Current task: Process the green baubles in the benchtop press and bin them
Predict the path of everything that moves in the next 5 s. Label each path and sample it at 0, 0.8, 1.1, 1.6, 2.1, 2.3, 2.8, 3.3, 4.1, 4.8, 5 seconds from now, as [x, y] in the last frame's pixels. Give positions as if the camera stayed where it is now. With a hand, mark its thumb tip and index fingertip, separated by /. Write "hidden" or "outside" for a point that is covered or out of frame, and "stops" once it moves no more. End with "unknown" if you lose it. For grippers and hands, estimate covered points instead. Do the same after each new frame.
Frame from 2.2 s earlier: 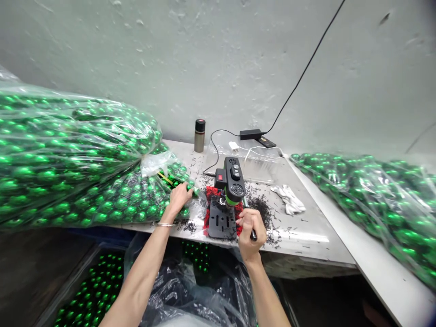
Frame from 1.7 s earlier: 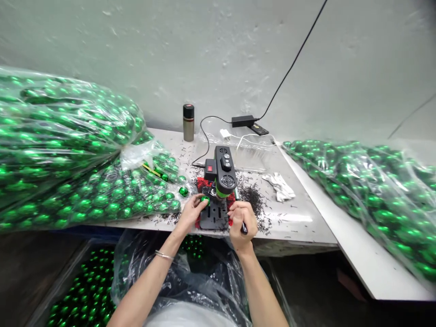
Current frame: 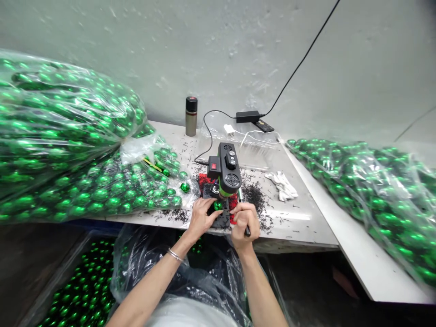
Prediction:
black-handled press lever: [247, 230] [246, 230] [247, 228] [249, 228] [246, 230] [240, 232] [239, 233] [250, 226] [246, 227] [253, 223] [252, 225]
shiny green bauble: [218, 206] [199, 259] hidden hidden hidden hidden hidden hidden hidden hidden hidden
shiny green bauble: [185, 187] [189, 185] [200, 198] [214, 204] [218, 206] [219, 205] [219, 205] [217, 208] hidden hidden hidden
shiny green bauble: hidden hidden hidden hidden hidden hidden hidden hidden [185, 177] [207, 199] [214, 202]
left hand: [220, 209]/[218, 201] [195, 188]/[193, 182] [203, 197]/[202, 192] [214, 206]/[213, 198] [219, 209]/[217, 200] [219, 209]/[217, 200] [218, 208]/[217, 200] [218, 209]/[216, 201] [188, 179]/[187, 180] [210, 199]/[209, 193] [215, 205]/[213, 196]
right hand: [242, 213]/[234, 221] [241, 213]/[232, 220] [241, 212]/[232, 219] [243, 210]/[234, 218] [241, 214]/[233, 221] [237, 219]/[230, 224] [238, 221]/[228, 224] [244, 210]/[235, 217] [241, 211]/[232, 217] [245, 204]/[236, 215] [245, 206]/[236, 216]

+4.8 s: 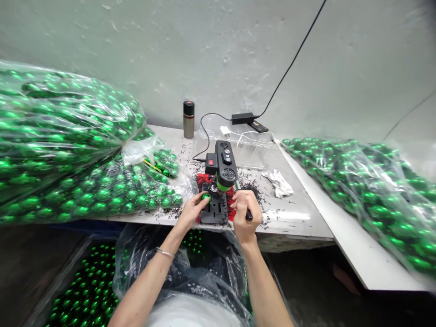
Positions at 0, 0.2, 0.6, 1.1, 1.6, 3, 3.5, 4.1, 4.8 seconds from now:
black-handled press lever: [249, 214] [247, 216] [245, 220] [237, 225] [232, 224] [244, 220] [244, 221] [241, 222] [236, 226]
shiny green bauble: [206, 197] [212, 200] [216, 203] [216, 203] [216, 203] hidden hidden hidden hidden
shiny green bauble: hidden hidden hidden hidden hidden [186, 179] [209, 197] [216, 201] [216, 202]
left hand: [209, 197]/[208, 192] [214, 202]/[212, 195] [218, 206]/[216, 198] [218, 206]/[216, 199] [218, 206]/[216, 199] [190, 182]/[190, 176] [211, 201]/[210, 194] [218, 206]/[217, 198] [217, 206]/[217, 198]
right hand: [241, 197]/[233, 208] [240, 199]/[232, 209] [239, 204]/[231, 211] [235, 214]/[227, 218] [230, 215]/[224, 219] [239, 204]/[231, 212] [238, 204]/[230, 212] [236, 207]/[229, 214] [234, 214]/[227, 219]

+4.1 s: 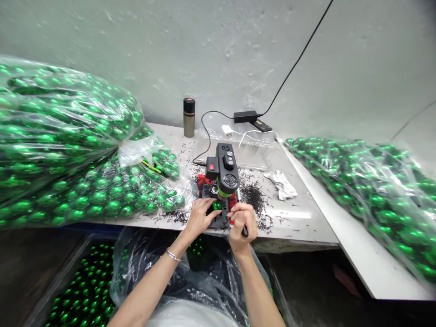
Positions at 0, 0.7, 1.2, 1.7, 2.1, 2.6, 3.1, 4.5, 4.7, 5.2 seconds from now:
black-handled press lever: [244, 230] [238, 233] [239, 233] [249, 225] [248, 227] [245, 227] [252, 222] [238, 232] [237, 233] [253, 221]
shiny green bauble: [217, 205] [217, 207] [216, 208] [186, 256] hidden hidden hidden hidden hidden hidden
shiny green bauble: hidden hidden hidden hidden [173, 190] [177, 186] [200, 198] [217, 206] [217, 206] [210, 217]
left hand: [219, 209]/[218, 200] [218, 209]/[218, 201] [219, 208]/[218, 200] [184, 196]/[187, 188] [172, 193]/[172, 185] [183, 188]/[182, 179] [199, 194]/[200, 194] [218, 210]/[218, 201] [218, 210]/[218, 201] [211, 220]/[208, 208]
right hand: [239, 214]/[231, 221] [236, 220]/[228, 225] [238, 216]/[230, 223] [243, 207]/[234, 213] [243, 208]/[233, 214] [242, 210]/[232, 216] [246, 202]/[236, 212] [237, 220]/[228, 225] [234, 220]/[227, 226] [245, 203]/[236, 213]

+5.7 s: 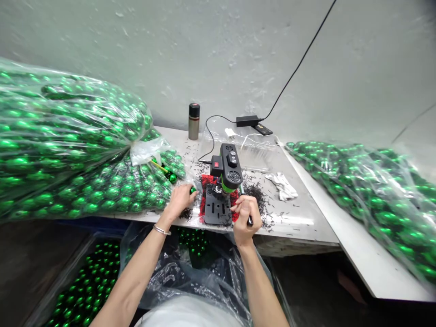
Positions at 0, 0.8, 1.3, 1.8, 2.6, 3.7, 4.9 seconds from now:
black-handled press lever: [249, 220] [248, 222] [248, 223] [242, 228] [254, 217] [250, 220] [255, 215]
shiny green bauble: [193, 190] [217, 202] [218, 206] [220, 206] [219, 204] hidden hidden
shiny green bauble: hidden hidden hidden hidden hidden [193, 182] [209, 197]
left hand: [197, 190]/[195, 189] [219, 206]/[218, 197] [221, 208]/[220, 199] [221, 208]/[220, 200] [221, 208]/[219, 199] [191, 186]/[192, 183] [214, 198]/[211, 195]
right hand: [244, 204]/[236, 209] [243, 206]/[235, 213] [243, 207]/[235, 215] [239, 216]/[232, 220] [247, 202]/[238, 210] [245, 204]/[236, 210] [248, 198]/[240, 209]

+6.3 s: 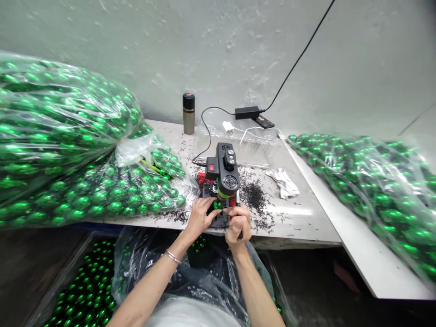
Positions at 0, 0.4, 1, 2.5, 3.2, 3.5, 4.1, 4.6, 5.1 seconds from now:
black-handled press lever: [239, 233] [235, 233] [250, 227] [247, 229] [247, 230] [246, 230] [244, 232] [239, 233] [239, 233]
shiny green bauble: [218, 205] [217, 204] [202, 239] hidden hidden hidden hidden hidden hidden
left hand: [218, 208]/[217, 200] [218, 207]/[218, 199] [194, 208]/[195, 196] [216, 209]/[216, 198] stops
right hand: [238, 221]/[229, 226] [234, 221]/[228, 226] [243, 206]/[234, 216] [241, 211]/[231, 219] [241, 212]/[232, 220] [241, 212]/[232, 220] [239, 216]/[230, 223] stops

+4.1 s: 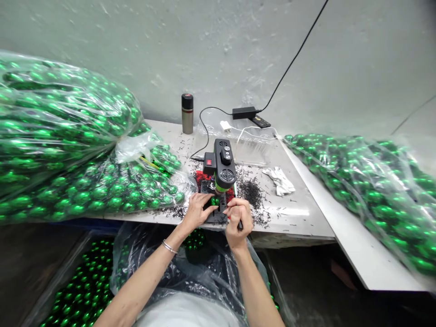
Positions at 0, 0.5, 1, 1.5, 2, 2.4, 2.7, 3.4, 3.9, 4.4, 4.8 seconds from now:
black-handled press lever: [240, 224] [236, 226] [236, 226] [244, 221] [243, 222] [242, 223] [243, 223] [241, 224] [235, 227] [238, 225] [246, 216]
shiny green bauble: [215, 202] [215, 201] [214, 203] [197, 235] hidden hidden hidden hidden hidden hidden hidden
shiny green bauble: hidden hidden hidden hidden [175, 169] [190, 184] [204, 196] [215, 202] [216, 202] [215, 201] [205, 217]
left hand: [216, 205]/[216, 197] [215, 205]/[216, 196] [216, 204]/[216, 196] [188, 197]/[190, 189] [179, 171]/[177, 167] [190, 183]/[192, 177] [206, 197]/[206, 190] [216, 205]/[216, 197] [216, 205]/[216, 197] [217, 204]/[216, 195] [200, 201]/[199, 191]
right hand: [235, 209]/[227, 216] [234, 214]/[226, 219] [234, 212]/[227, 219] [240, 203]/[230, 209] [238, 204]/[230, 212] [237, 206]/[229, 213] [237, 207]/[228, 212] [236, 209]/[228, 214] [234, 214]/[225, 218] [237, 209]/[228, 216] [240, 199]/[231, 207]

